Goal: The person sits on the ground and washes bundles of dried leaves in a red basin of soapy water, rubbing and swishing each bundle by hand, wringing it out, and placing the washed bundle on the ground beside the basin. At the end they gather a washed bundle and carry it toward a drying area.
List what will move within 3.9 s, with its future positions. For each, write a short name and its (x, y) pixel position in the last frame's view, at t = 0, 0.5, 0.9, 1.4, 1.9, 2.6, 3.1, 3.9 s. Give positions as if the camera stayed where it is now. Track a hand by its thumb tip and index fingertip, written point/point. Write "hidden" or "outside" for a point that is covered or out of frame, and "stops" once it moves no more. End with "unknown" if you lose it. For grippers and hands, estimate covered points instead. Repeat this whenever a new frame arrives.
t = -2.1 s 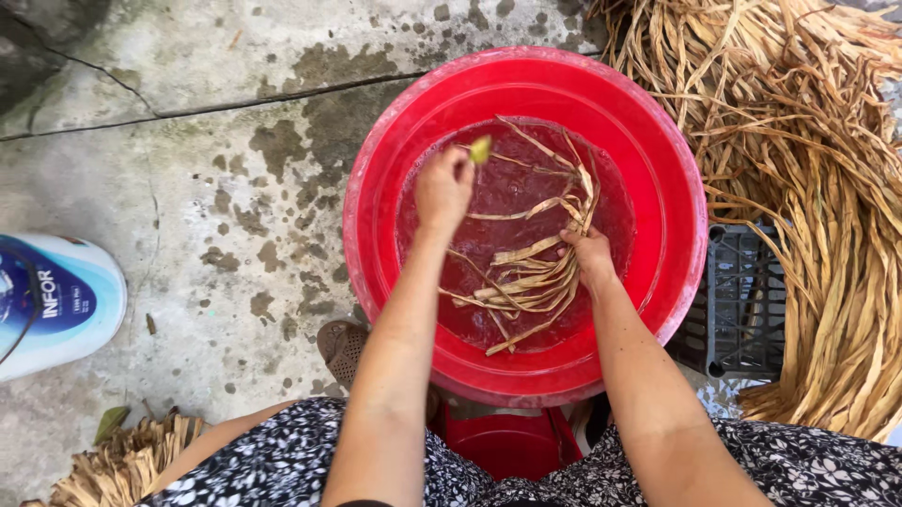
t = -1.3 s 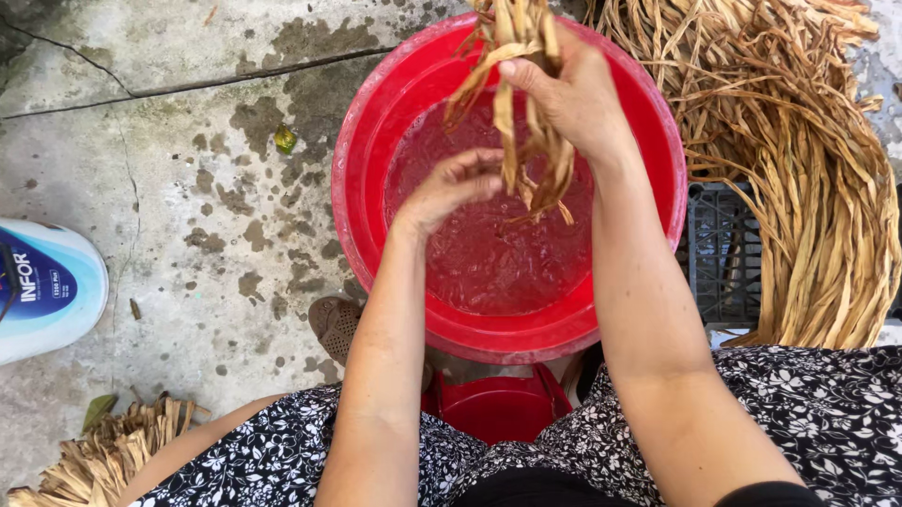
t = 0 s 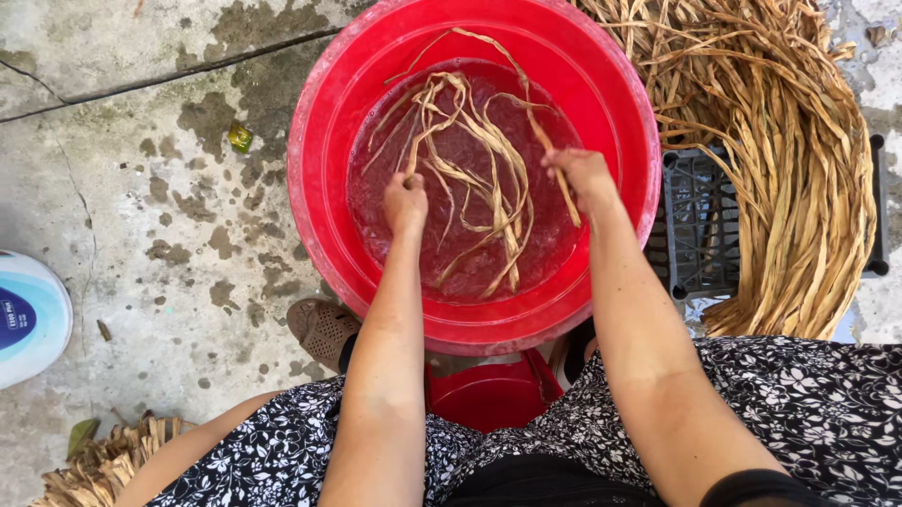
left hand: (427, 172)/(422, 176) (452, 174)/(457, 176) (458, 176)/(460, 178) (450, 208)/(451, 198) (468, 212)/(470, 221) (472, 183)/(470, 181) (479, 217)/(477, 220) (491, 223)/(498, 218)
right hand: (545, 154)/(541, 163) (504, 171)/(503, 181) (490, 189)/(496, 194) (500, 193)/(520, 210) (507, 155)/(507, 169) (476, 201)/(481, 209) (518, 195)/(531, 209) (507, 143)/(504, 152)

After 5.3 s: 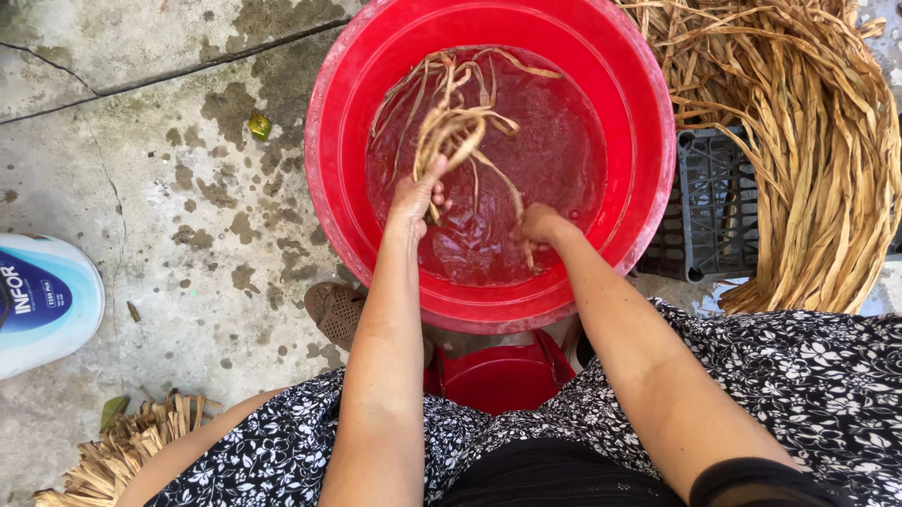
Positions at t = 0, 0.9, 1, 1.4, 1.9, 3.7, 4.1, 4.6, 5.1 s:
small bunch of dried leaves: (448, 134) (441, 120) (448, 134) (495, 153) (481, 162) outside (827, 253) hidden hidden
left hand: (440, 159)/(443, 168) (489, 178)/(492, 180) (496, 192)/(496, 188) (482, 195)/(480, 185) (535, 221)/(550, 179) (450, 135)/(453, 94) (442, 178)/(449, 138) (332, 196)/(318, 158) (354, 225)/(300, 169)
right hand: (506, 227)/(520, 237) (484, 157)/(476, 177) (474, 174)/(467, 191) (541, 181)/(536, 191) (540, 217)/(560, 215) outside (794, 298)/(831, 284) (792, 162)/(821, 125) (642, 175)/(683, 178)

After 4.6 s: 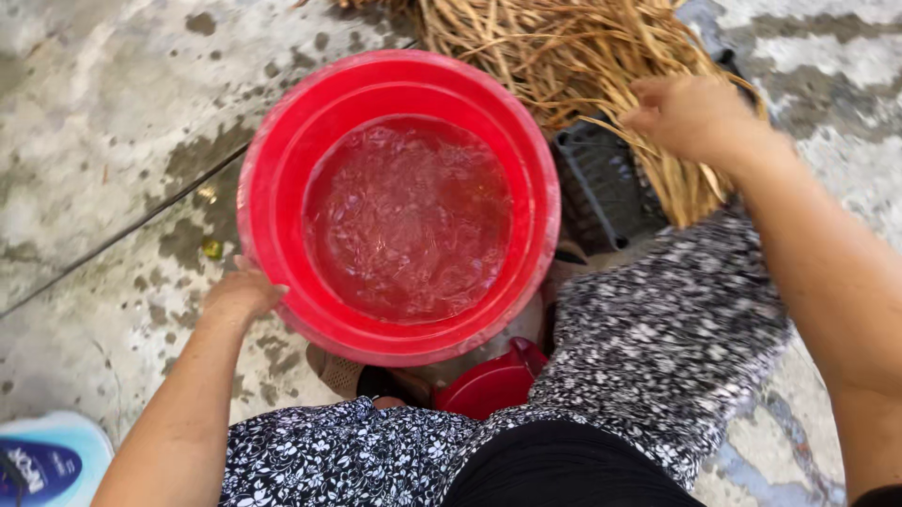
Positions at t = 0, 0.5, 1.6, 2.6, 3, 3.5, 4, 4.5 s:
red plastic basin: (399, 207) (407, 202) (301, 175) (288, 160) stops
left hand: (289, 284)/(267, 256) (314, 302)/(252, 271) (178, 242)/(145, 228) (294, 288)/(294, 264) (344, 294)/(358, 262) (317, 351)/(341, 327) (308, 370)/(329, 343) (394, 254)/(408, 234)
right hand: (631, 123)/(643, 87) (546, 172)/(582, 162) (445, 188)/(470, 183) outside outside outside outside (815, 15)/(810, 6)

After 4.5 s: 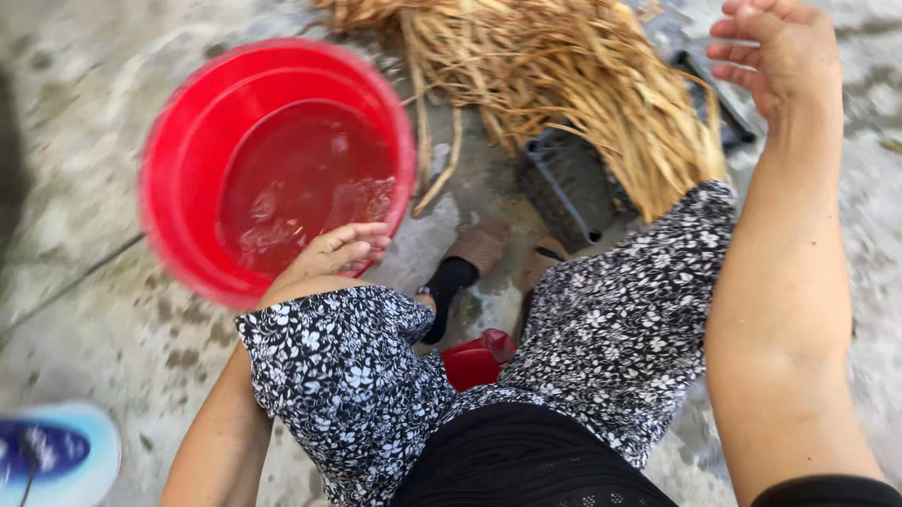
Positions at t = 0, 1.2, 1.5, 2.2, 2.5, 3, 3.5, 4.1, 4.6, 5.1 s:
large bundle of dried leaves: (634, 106) (634, 106) (634, 106) (634, 106) (634, 106) (634, 106) (634, 106) (637, 129) (677, 97) (688, 38)
single dried leaf strip: hidden (749, 113) (728, 130) (686, 179) (706, 183) (872, 203) outside outside outside (652, 213)
left hand: (364, 248)/(381, 231) (610, 145)/(632, 126) (657, 170)/(700, 152) (649, 179)/(671, 166) (651, 184)/(677, 165) (615, 235)/(711, 190) (634, 219)/(677, 211) (632, 216)/(654, 212) (686, 156)/(708, 123) (709, 79)/(699, 24)
right hand: (742, 18)/(737, 10) (786, 142)/(787, 122) (752, 160)/(751, 144) (683, 199)/(692, 201) (720, 197)/(720, 197) (865, 236)/(864, 239) (898, 286)/(896, 291) outside outside (654, 218)/(654, 202)

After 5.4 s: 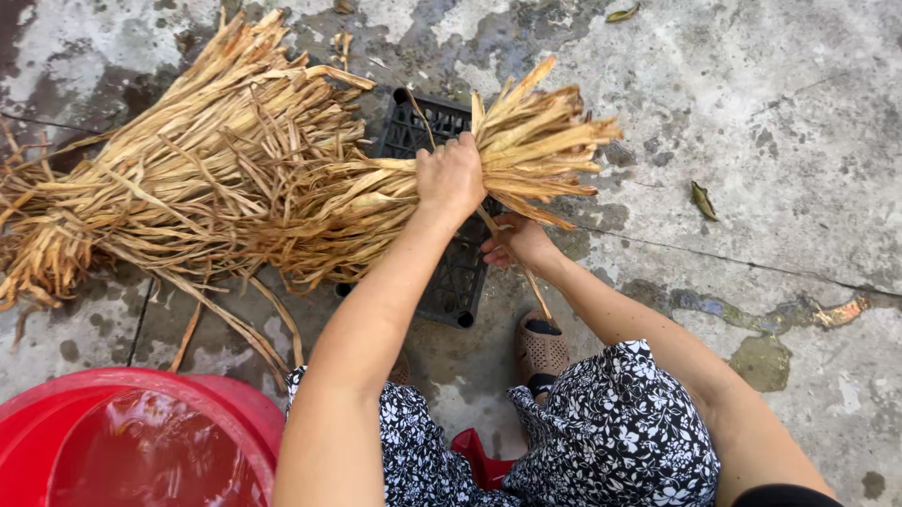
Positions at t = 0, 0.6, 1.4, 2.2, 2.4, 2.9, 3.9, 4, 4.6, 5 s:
large bundle of dried leaves: (416, 183) (415, 214) (415, 214) (415, 214) (415, 214) (415, 214) (418, 221) (416, 213) (414, 226) (412, 221)
single dried leaf strip: (496, 232) (488, 244) (494, 240) (492, 244) (496, 252) (498, 258) (479, 205) (479, 197) (489, 191) (482, 195)
left hand: (476, 170)/(465, 149) (444, 167)/(441, 173) (388, 124)/(382, 130) (435, 185)/(429, 187) (432, 161)/(420, 173) (459, 163)/(452, 165) (476, 162)/(467, 159) (478, 162)/(470, 153) (493, 200)/(490, 183) (488, 198)/(481, 189)
right hand: (499, 234)/(492, 220) (495, 255)/(488, 252) (497, 247)/(490, 244) (497, 254)/(489, 251) (506, 267)/(497, 261) (499, 250)/(485, 245) (477, 193)/(478, 187) (474, 180)/(476, 173) (484, 162)/(477, 162) (476, 164)/(469, 162)

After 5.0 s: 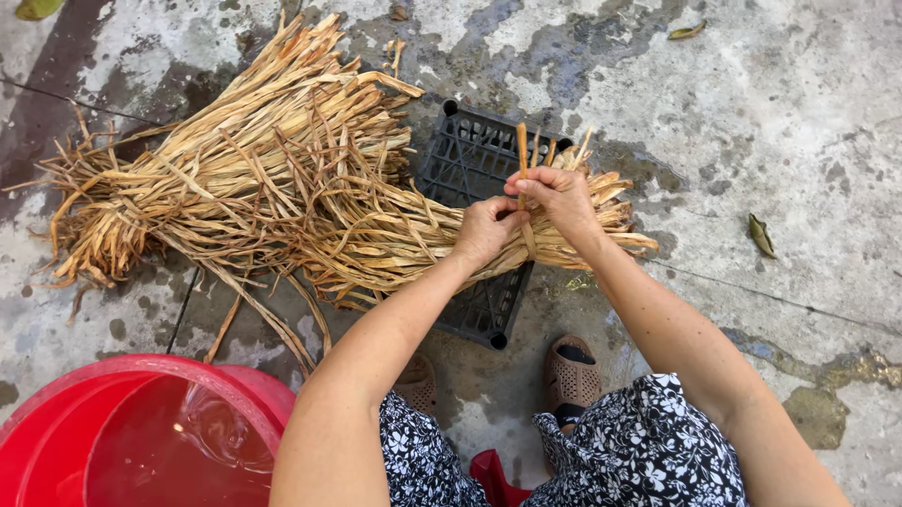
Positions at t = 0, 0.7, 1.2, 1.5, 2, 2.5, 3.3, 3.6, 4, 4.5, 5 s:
single dried leaf strip: (524, 214) (524, 210) (526, 222) (524, 230) (523, 233) (521, 234) (517, 232) (521, 230) (509, 226) (504, 226) (517, 227)
left hand: (529, 217)/(523, 207) (526, 210)/(520, 207) (526, 215)/(518, 209) (522, 217)/(520, 212) (523, 223)/(520, 215) (522, 222)/(516, 219) (525, 242)/(516, 219) (521, 217)/(512, 199) (504, 228)/(496, 223) (503, 237)/(498, 229) (516, 236)/(509, 228)
right hand: (521, 183)/(514, 179) (519, 198)/(506, 179) (526, 205)/(533, 186) (516, 218)/(526, 232) (540, 223)/(547, 218) (515, 198)/(526, 188) (514, 228)/(525, 226) (520, 211)/(533, 210) (527, 234)/(531, 221) (522, 231)/(530, 224) (520, 226)/(523, 229)

